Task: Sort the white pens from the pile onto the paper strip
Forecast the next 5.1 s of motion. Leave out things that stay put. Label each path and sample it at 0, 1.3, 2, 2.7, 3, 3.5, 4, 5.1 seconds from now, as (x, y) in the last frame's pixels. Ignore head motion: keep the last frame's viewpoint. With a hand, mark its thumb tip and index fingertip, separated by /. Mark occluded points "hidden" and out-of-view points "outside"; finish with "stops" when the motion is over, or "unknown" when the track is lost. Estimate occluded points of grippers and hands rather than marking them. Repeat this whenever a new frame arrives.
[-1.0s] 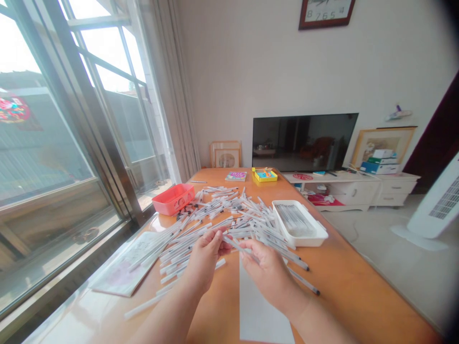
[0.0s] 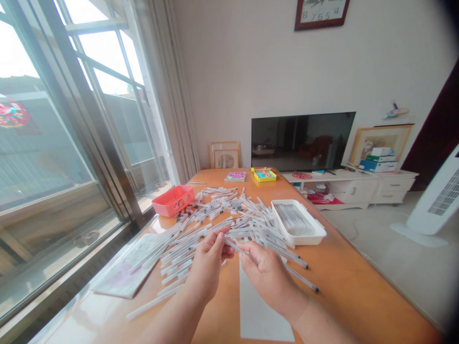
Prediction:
white gel pen: (240, 248) (246, 233) (253, 233) (263, 226) (295, 201) (294, 213) hidden hidden
left hand: (226, 233)/(230, 230) (222, 231)/(226, 227) (223, 232)/(225, 231) (234, 240)/(236, 239) (230, 235)/(231, 238) (227, 232)/(229, 241) (225, 231)/(226, 239) (198, 221)/(198, 223)
right hand: (244, 257)/(234, 249) (264, 228)/(261, 234) (270, 226)/(267, 229) (257, 226)/(255, 231) (287, 211)/(290, 215) (297, 213)/(300, 212) (304, 218)/(304, 215) (277, 221)/(281, 235)

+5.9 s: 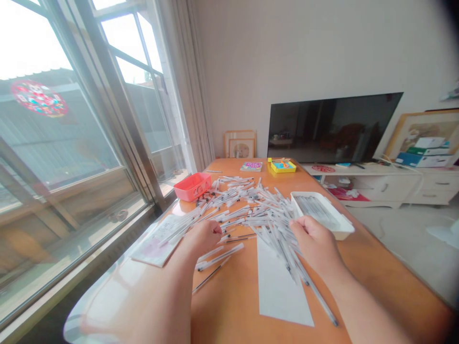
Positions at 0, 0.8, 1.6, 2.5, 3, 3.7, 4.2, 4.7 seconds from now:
thin black ink refill: hidden hidden hidden (224, 217) (260, 223) (307, 214) (308, 218) (309, 215)
left hand: (218, 238)/(220, 238) (215, 238)/(219, 237) (233, 233)/(235, 237) (216, 219)/(218, 219) (250, 227)/(252, 225) (282, 236)/(278, 230) (267, 231)/(268, 225) (243, 219)/(245, 220)
right hand: (292, 222)/(295, 233) (292, 223)/(294, 233) (291, 222)/(293, 232) (293, 224)/(292, 229) (267, 239)/(259, 227) (319, 208)/(311, 211) (317, 208)/(310, 212) (313, 210)/(307, 214)

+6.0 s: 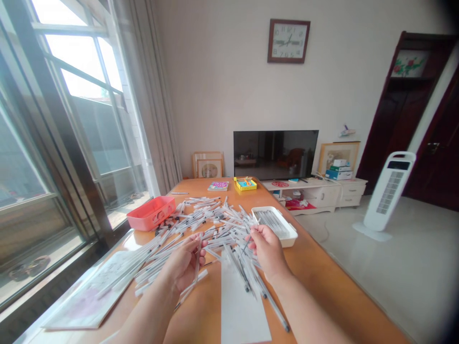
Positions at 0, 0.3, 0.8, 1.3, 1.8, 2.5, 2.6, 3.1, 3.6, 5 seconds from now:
thin black ink refill: (250, 238) (245, 239) (242, 240) (235, 249) (222, 266) hidden hidden hidden hidden hidden
translucent white pen barrel: (198, 258) (207, 259) (215, 270) (219, 269) (217, 272) (212, 275) (211, 276) (210, 274) (210, 274) (200, 263)
left hand: (203, 239)/(203, 235) (211, 244)/(213, 237) (225, 257)/(230, 256) (228, 261)/(232, 259) (228, 256)/(230, 260) (226, 253)/(227, 256) (226, 253)/(227, 256) (223, 251)/(224, 254) (224, 251)/(224, 254) (210, 245)/(212, 242)
right hand: (253, 228)/(252, 231) (252, 230)/(253, 231) (253, 228)/(253, 229) (246, 233)/(246, 236) (239, 242)/(238, 238) (255, 276)/(246, 272) (255, 277)/(245, 271) (250, 278)/(246, 269) (247, 268)/(244, 257) (238, 260)/(237, 263)

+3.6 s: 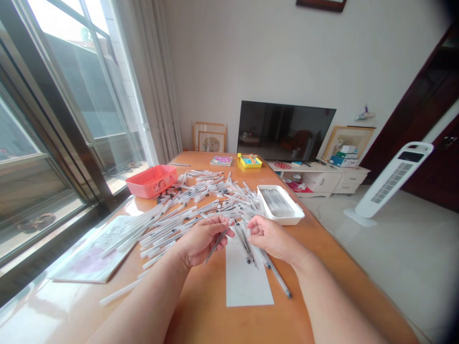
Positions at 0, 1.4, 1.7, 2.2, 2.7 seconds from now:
translucent white pen barrel: (216, 244) (205, 233) (206, 233) (206, 234) (213, 238)
left hand: (231, 223)/(230, 226) (215, 216)/(217, 214) (215, 215)/(216, 214) (216, 215)/(216, 215) (226, 223)/(228, 224)
right hand: (252, 240)/(249, 231) (242, 233)/(240, 235) (242, 224)/(238, 224) (239, 224)/(237, 225) (238, 228)/(240, 227)

